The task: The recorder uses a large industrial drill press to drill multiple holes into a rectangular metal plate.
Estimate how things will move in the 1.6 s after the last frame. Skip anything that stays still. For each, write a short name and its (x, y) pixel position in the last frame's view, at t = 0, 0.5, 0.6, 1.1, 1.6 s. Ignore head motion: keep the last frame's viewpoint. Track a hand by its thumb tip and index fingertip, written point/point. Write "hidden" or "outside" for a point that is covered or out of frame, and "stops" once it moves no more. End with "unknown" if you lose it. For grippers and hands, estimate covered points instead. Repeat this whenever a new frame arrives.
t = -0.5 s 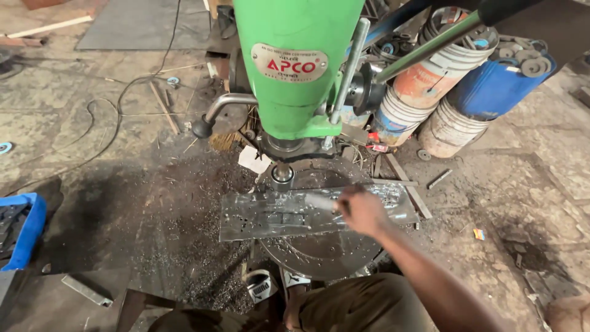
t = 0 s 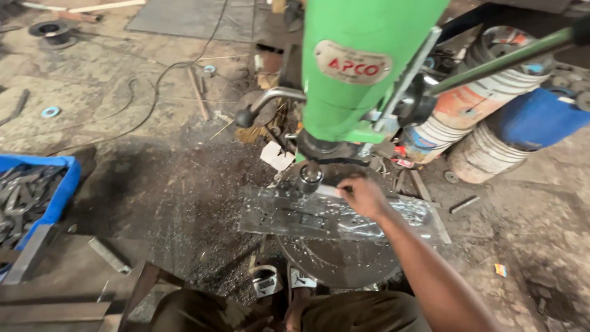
small flat metal bar: (330, 191) (333, 179) (331, 180) hidden hidden
right hand: (340, 190)/(341, 186) (339, 178)/(342, 173) (334, 180)/(336, 175) (338, 172)/(341, 168) (331, 181)/(332, 174)

